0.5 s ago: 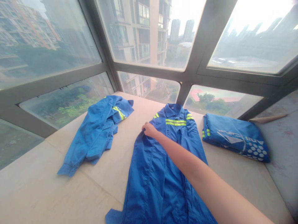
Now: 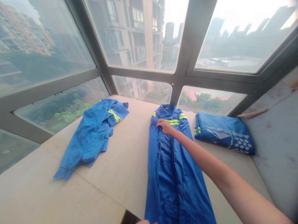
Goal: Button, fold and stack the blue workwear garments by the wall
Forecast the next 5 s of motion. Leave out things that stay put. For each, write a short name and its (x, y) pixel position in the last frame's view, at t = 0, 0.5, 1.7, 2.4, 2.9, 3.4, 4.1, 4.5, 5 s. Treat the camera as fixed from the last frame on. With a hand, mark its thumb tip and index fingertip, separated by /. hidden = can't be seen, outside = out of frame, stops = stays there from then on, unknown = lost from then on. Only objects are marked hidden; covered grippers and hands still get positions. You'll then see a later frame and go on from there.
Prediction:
blue work shirt with reflective stripes: (173, 165) (175, 171) (180, 170) (182, 185) (186, 180) (179, 169) (176, 170) (177, 173) (178, 178)
right hand: (162, 129)/(156, 128) (160, 139)/(158, 133) outside/(179, 207) outside (183, 175)/(182, 166) (201, 172)/(197, 161) (195, 194)/(188, 180) (189, 176)/(184, 164) (190, 174)/(188, 160)

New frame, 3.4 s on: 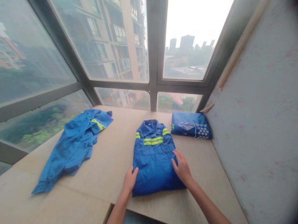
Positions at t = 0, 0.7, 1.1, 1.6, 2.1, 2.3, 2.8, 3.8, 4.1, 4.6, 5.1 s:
blue work shirt with reflective stripes: (156, 161) (155, 163) (155, 165) (157, 169) (158, 176) (157, 177) (156, 173) (154, 150) (155, 150) (155, 151) (155, 152)
right hand: (173, 159)/(170, 151) (171, 179)/(165, 169) (165, 165)/(161, 156) (166, 164)/(165, 153) (184, 174)/(173, 169) (179, 170)/(172, 169) (178, 167)/(170, 164) (173, 146)/(173, 154) (174, 148)/(173, 154) (170, 149)/(169, 142) (163, 143)/(163, 136)

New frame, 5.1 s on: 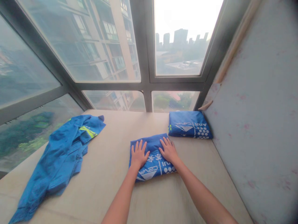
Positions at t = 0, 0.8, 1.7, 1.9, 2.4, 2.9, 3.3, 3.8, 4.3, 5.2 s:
blue work shirt with reflective stripes: (153, 158) (159, 189) (157, 192) (160, 185) (186, 128) (192, 123) stops
blue work jacket with flap pockets: (63, 157) (63, 157) (63, 157) (63, 157) (63, 157) (63, 157) (63, 157) (63, 157) (63, 160) (123, 169)
left hand: (148, 152)/(146, 142) (135, 181)/(133, 173) (126, 211)/(127, 207) (134, 198)/(136, 192) (160, 132)/(159, 128) (171, 153)/(171, 148) (146, 173)/(146, 162) (85, 174)/(79, 168) (76, 174)/(69, 174) (145, 193)/(143, 181)
right hand: (160, 148)/(161, 140) (184, 175)/(184, 168) (190, 198)/(188, 187) (193, 192)/(191, 181) (218, 131)/(219, 124) unknown

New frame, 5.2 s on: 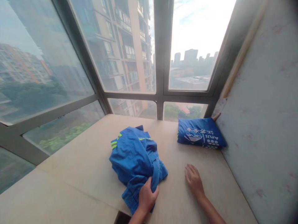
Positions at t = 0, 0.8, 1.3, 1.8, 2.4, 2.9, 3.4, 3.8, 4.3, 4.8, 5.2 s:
blue work jacket with flap pockets: (137, 163) (139, 163) (139, 166) (138, 169) (155, 164) (151, 174) (160, 178) (158, 178) (151, 170) (149, 175) (139, 161)
left hand: (155, 187)/(153, 178) (107, 163)/(104, 159) unknown
right hand: (186, 173)/(184, 168) (191, 180)/(187, 179) (184, 176)/(182, 173) (163, 170)/(161, 170) (234, 159)/(233, 156) (231, 185)/(231, 183) (213, 187)/(210, 186) (182, 156)/(180, 156) (155, 144)/(157, 146) (154, 149)/(152, 149) (167, 114)/(170, 108)

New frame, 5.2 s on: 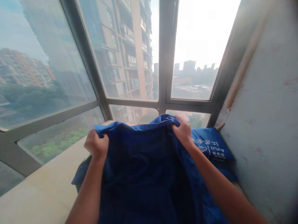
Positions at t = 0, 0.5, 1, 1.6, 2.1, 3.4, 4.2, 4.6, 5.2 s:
blue work jacket with flap pockets: (142, 174) (148, 171) (147, 181) (154, 181) (154, 179) stops
left hand: (104, 133)/(103, 132) (123, 175)/(123, 169) (94, 216)/(92, 214) (160, 210)/(166, 205) outside/(160, 216) outside outside outside outside
right hand: (172, 122)/(174, 117) (169, 155)/(167, 152) (179, 201)/(175, 195) (178, 194)/(173, 188) (173, 207)/(170, 204) (177, 217)/(173, 212) outside/(170, 222) outside/(168, 222) (179, 217)/(174, 210)

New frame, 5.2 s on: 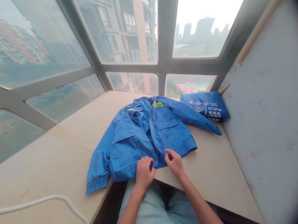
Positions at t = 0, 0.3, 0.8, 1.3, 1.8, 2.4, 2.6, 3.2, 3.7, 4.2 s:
left hand: (153, 167)/(154, 164) (150, 158)/(150, 161) (148, 143)/(147, 142) (146, 141)/(146, 142) (149, 142)/(150, 141) (148, 143)/(148, 142) (148, 143)/(148, 143) (149, 144)/(149, 143) (150, 142)/(152, 141) (151, 143)/(153, 142)
right hand: (167, 155)/(164, 151) (166, 150)/(164, 149) (151, 144)/(152, 137) (160, 143)/(156, 144) (154, 148)/(153, 142) (153, 147)/(154, 141) (159, 144)/(156, 140) (158, 148)/(152, 142) stops

